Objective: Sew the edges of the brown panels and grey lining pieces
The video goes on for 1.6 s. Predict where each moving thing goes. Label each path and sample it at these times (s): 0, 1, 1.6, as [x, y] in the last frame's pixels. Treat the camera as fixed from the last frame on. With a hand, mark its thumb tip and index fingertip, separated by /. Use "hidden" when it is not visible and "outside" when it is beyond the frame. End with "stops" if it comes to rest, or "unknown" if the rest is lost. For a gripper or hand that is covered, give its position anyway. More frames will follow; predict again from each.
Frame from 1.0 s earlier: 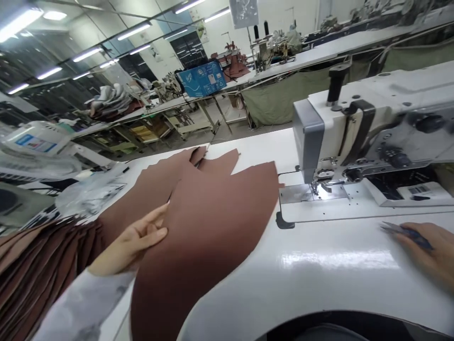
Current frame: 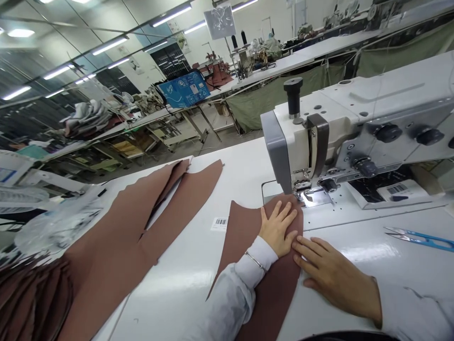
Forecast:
brown panel with grey backing and barcode tag: [259, 265] [265, 260] [277, 268]
left hand: [294, 235]/[297, 212] [296, 226]/[303, 215] [298, 213]/[301, 203]
right hand: [301, 283]/[294, 260] [304, 277]/[295, 268] [310, 255]/[303, 255]

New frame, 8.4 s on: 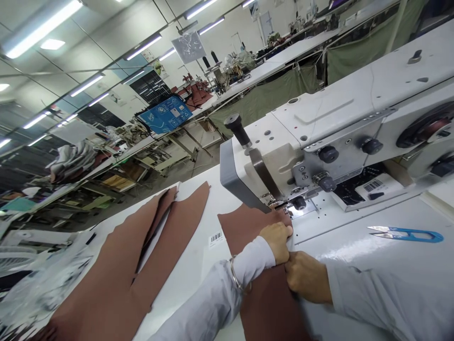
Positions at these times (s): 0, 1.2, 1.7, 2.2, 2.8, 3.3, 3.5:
brown panel with grey backing and barcode tag: [264, 277] [273, 271] [278, 276] [280, 277] [285, 276] [284, 268] [277, 254]
left hand: [282, 252]/[290, 243] [285, 242]/[289, 233] [284, 245]/[285, 242] [296, 239]/[289, 247] [291, 240]/[291, 225] [287, 233]/[290, 224] [290, 247]/[295, 233]

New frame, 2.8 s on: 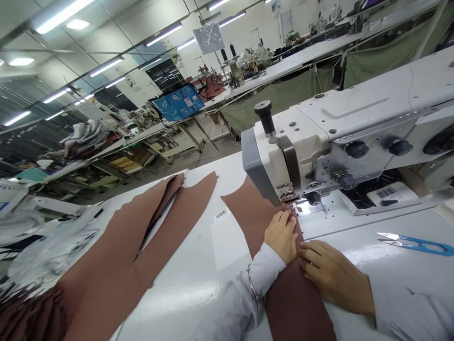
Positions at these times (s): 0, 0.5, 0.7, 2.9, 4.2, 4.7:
brown panel with grey backing and barcode tag: [287, 270] [287, 262] [281, 248] [284, 228] [284, 244] [286, 258]
small black label: hidden hidden hidden hidden [332, 226] [290, 222]
left hand: [295, 237]/[297, 222] [291, 229]/[295, 222] [294, 243]/[300, 230] [371, 197]/[373, 194] [323, 223]/[329, 224] [283, 223]/[290, 225]
right hand: [308, 267]/[299, 268] [304, 284]/[293, 272] [303, 292]/[293, 282] [290, 269]/[293, 260] [294, 267]/[288, 259] [303, 328]/[285, 302]

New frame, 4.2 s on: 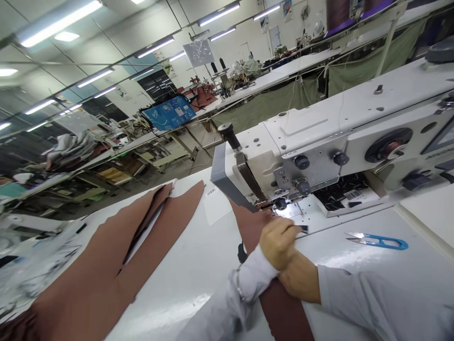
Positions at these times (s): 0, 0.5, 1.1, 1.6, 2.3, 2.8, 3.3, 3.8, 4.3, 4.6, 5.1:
brown panel with grey backing and barcode tag: [264, 248] [263, 262] [260, 264] [259, 265] [260, 265] [259, 262] [265, 260] [269, 258] [265, 247] [264, 244] [258, 233]
small black label: [302, 229] [269, 227] [269, 224] [266, 226] [271, 221] [271, 220] [272, 221] [273, 220] hidden hidden hidden
left hand: [294, 227]/[300, 227] [261, 228]/[269, 230] [266, 224]/[265, 223] [257, 229]/[258, 224] [268, 226]/[275, 227] [268, 224]/[275, 226] [270, 229]/[275, 226] [271, 233]/[277, 226] [268, 224]/[273, 216] [266, 221]/[272, 214] [265, 212]/[269, 204]
right hand: [272, 270]/[267, 263] [275, 329]/[260, 305] [272, 271]/[262, 256] [272, 271]/[262, 256] [273, 273]/[262, 256] [274, 273]/[263, 257] [280, 248]/[269, 244] [282, 243]/[278, 247] [278, 248]/[274, 248] [275, 249]/[272, 249] [275, 241]/[266, 233]

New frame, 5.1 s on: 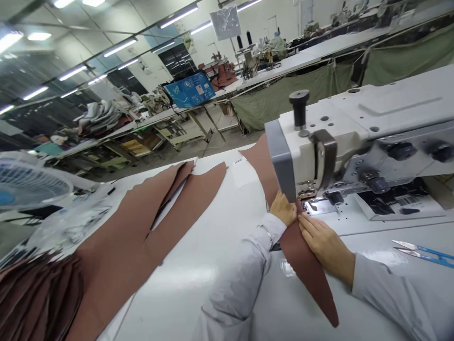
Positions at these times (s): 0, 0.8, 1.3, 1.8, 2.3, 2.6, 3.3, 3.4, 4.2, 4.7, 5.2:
brown panel with grey backing and barcode tag: [287, 223] [267, 220] [230, 271] [236, 263] [233, 260] [233, 262] [229, 262] [229, 256] [227, 265] [223, 275] [227, 275]
blue thread snips: [426, 254] hidden hidden hidden [275, 257] [277, 253] [278, 255] [280, 258] [317, 248] [307, 225] [290, 213]
small black label: hidden [277, 213] [243, 327] hidden hidden hidden hidden hidden hidden hidden hidden
left hand: [295, 203]/[299, 195] [276, 220]/[275, 202] outside/[242, 302] [253, 294]/[258, 272] [247, 293]/[256, 289] [247, 294]/[254, 294] [245, 294]/[248, 290] [239, 287]/[232, 274] [234, 320]/[235, 302] [267, 263]/[268, 229] [268, 280]/[272, 242]
right hand: [309, 234]/[298, 224] [288, 276]/[268, 258] unknown

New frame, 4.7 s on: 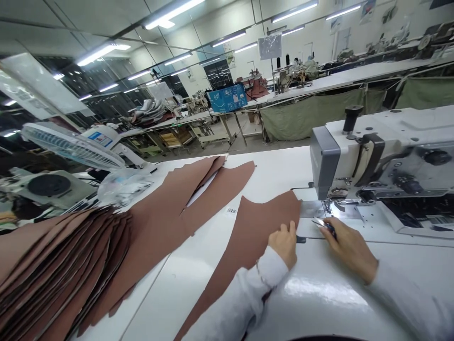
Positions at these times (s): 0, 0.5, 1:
blue thread snips: [327, 226] [310, 214] [311, 215]
left hand: [288, 249]/[291, 221] [287, 264]/[294, 233] [289, 263]/[290, 233]
right hand: [322, 228]/[323, 225] [310, 215]/[311, 218] [312, 216]/[314, 219]

